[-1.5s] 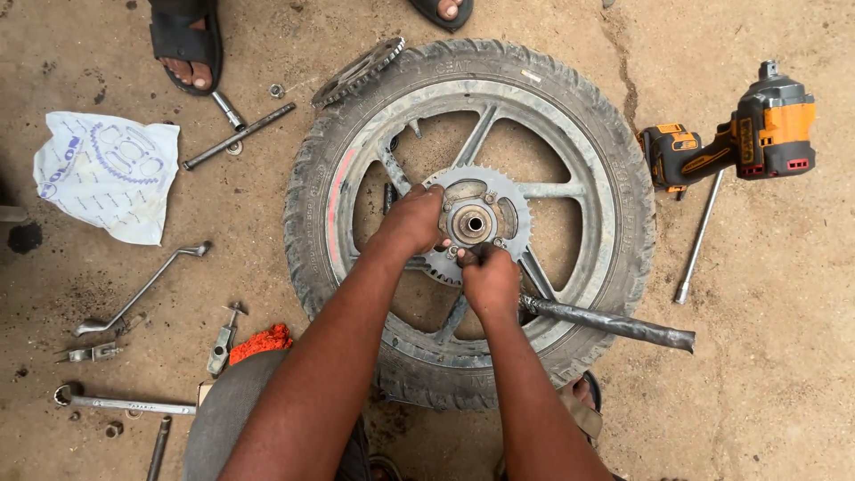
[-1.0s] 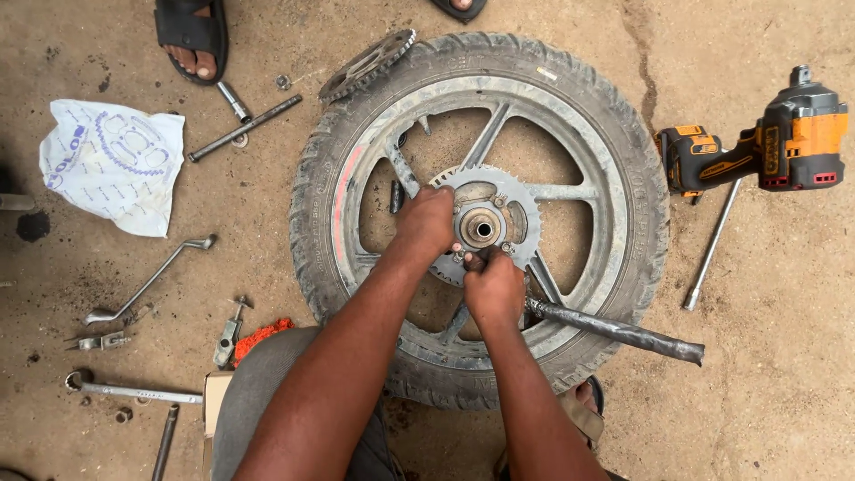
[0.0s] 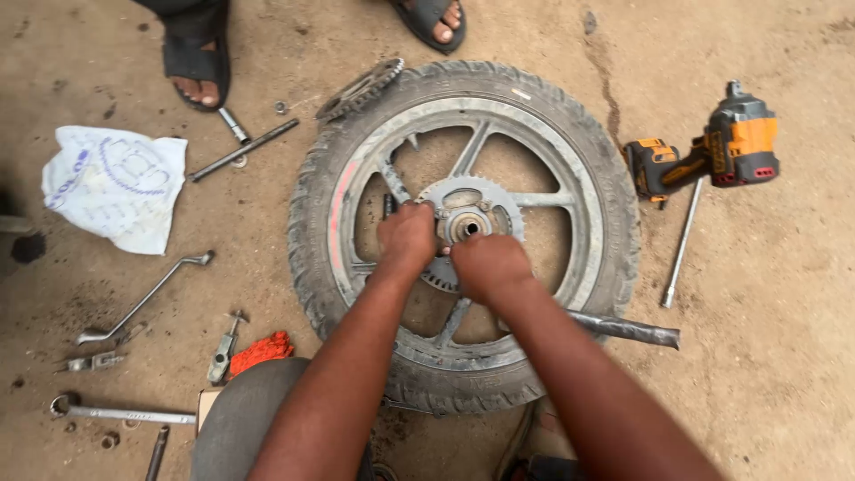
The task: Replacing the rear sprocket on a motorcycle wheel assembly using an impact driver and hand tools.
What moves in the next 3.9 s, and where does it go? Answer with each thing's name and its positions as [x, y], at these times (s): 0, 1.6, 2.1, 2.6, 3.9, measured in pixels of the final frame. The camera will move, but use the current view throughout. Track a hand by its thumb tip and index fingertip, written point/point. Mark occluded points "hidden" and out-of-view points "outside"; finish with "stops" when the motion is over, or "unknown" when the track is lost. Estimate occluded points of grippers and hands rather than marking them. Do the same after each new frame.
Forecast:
T-handle socket wrench: [687, 230] hidden [573, 266] [531, 253] [532, 267]
left hand: [442, 250]/[424, 220] [446, 236]/[432, 212] [444, 230]/[438, 206] stops

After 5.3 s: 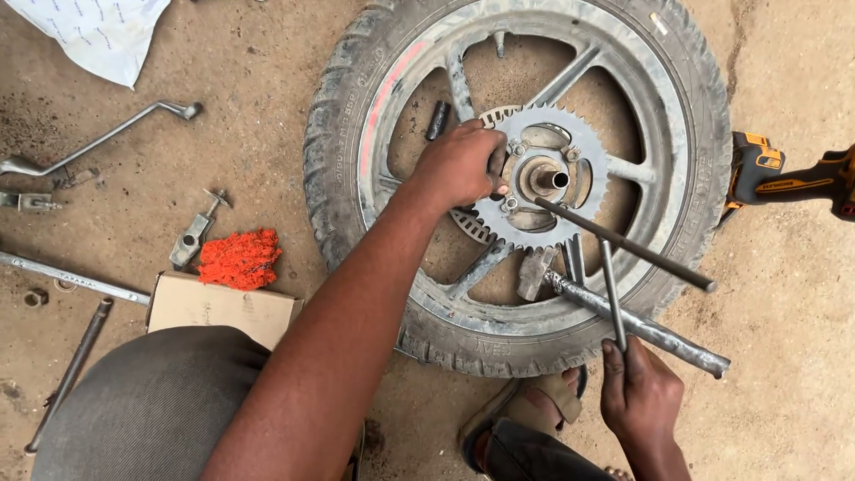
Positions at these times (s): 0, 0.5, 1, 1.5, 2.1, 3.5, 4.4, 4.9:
T-handle socket wrench: [611, 283] [572, 274] [597, 288] [582, 254] [571, 258] [583, 266] [593, 287] [586, 283]
left hand: [502, 194]/[499, 146] [500, 189]/[503, 141] [491, 186]/[501, 142] [498, 190]/[501, 147] [492, 184]/[501, 148] stops
right hand: [606, 342]/[609, 341] [593, 343]/[599, 352] [602, 344]/[605, 341] [597, 326]/[603, 336] [596, 327]/[599, 327] [597, 328]/[600, 339] [600, 340]/[604, 346] [595, 345]/[600, 353]

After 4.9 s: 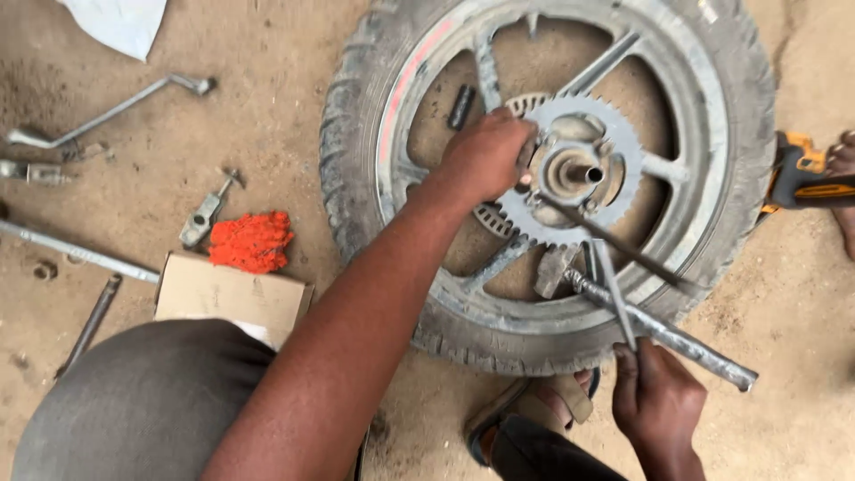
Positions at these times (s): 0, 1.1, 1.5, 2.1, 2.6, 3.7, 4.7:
T-handle socket wrench: [611, 278] [594, 270] [595, 271] [614, 251] [591, 249] [617, 252] [594, 263]
right hand: [620, 343]/[623, 350] [611, 338]/[614, 341] [610, 338]/[614, 340] [623, 320]/[627, 322] [619, 319]/[623, 316] [613, 317]/[619, 306] [607, 332]/[605, 337]

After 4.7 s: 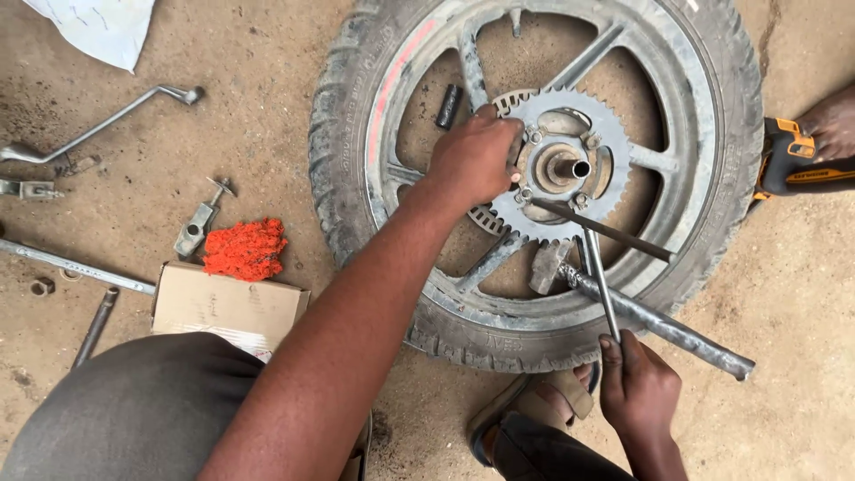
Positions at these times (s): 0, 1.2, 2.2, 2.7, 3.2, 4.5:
T-handle socket wrench: [598, 270] [612, 206] [649, 171] [637, 257] [481, 262] [70, 50]
left hand: [503, 175]/[518, 129] [526, 169]/[497, 104] [526, 171]/[497, 101] [508, 154]/[492, 109] [432, 236]/[425, 215] [98, 23]/[128, 37]
right hand: [612, 339]/[610, 344] [631, 285]/[640, 300] [650, 261]/[656, 284] [625, 336]/[627, 361] [520, 334]/[528, 346] [580, 232]/[532, 209]

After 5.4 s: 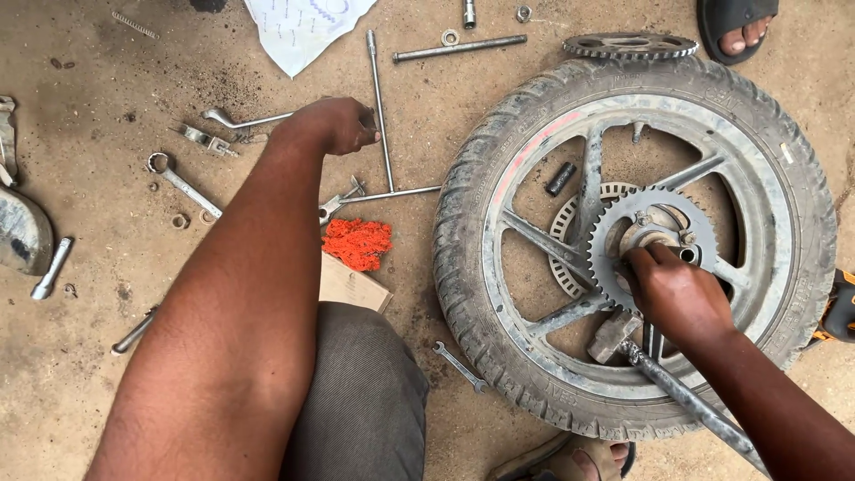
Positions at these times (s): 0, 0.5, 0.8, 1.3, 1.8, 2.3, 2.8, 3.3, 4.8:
left hand: [376, 139]/[367, 131] [374, 135]/[364, 128] [373, 133]/[367, 119] [375, 129]/[369, 118] [370, 127]/[366, 116] [376, 128]/[369, 115] [398, 127]/[391, 117] [405, 131]/[397, 118] [299, 133]/[289, 123]
right hand: [642, 282]/[632, 261] [643, 285]/[647, 256] [635, 285]/[645, 262] [632, 277]/[633, 257] [636, 264]/[653, 247] [643, 276]/[658, 281] [620, 267]/[648, 266] [634, 270]/[653, 253] [644, 275]/[667, 288]

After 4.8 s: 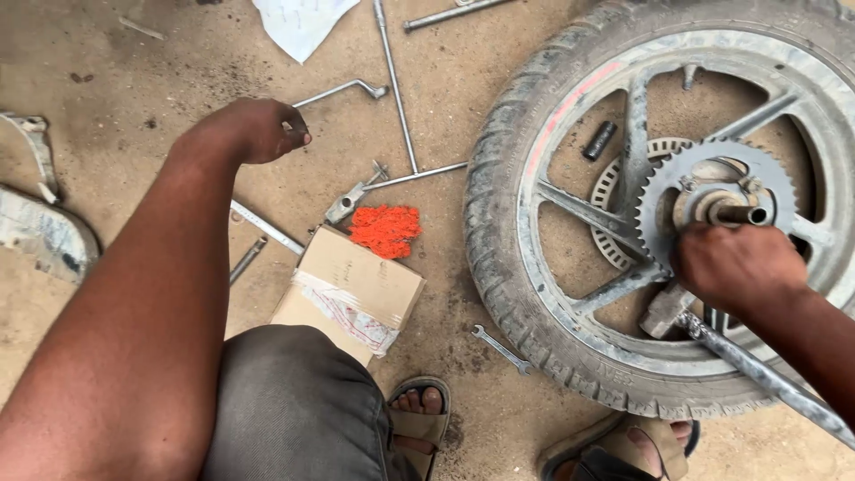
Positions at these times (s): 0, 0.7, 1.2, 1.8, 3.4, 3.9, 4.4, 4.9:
metal-handled hammer: [748, 363] [748, 363] [748, 363] [682, 422] hidden [744, 452] stops
motorcycle wheel with sprocket: [688, 207] [688, 207] [688, 207] [688, 207] [688, 207] [682, 228] [682, 235] [674, 236]
orange cloth: [385, 230] [385, 230] [385, 230] [371, 281] [402, 193] stops
left hand: [309, 140]/[301, 131] [295, 114]/[290, 116] [341, 249]/[337, 221] [371, 303]/[355, 279] [506, 303]/[497, 286] [501, 291]/[489, 274] [479, 314]/[468, 306] [477, 308]/[458, 309]
right hand: [692, 253]/[722, 266] [686, 236]/[703, 241] unknown

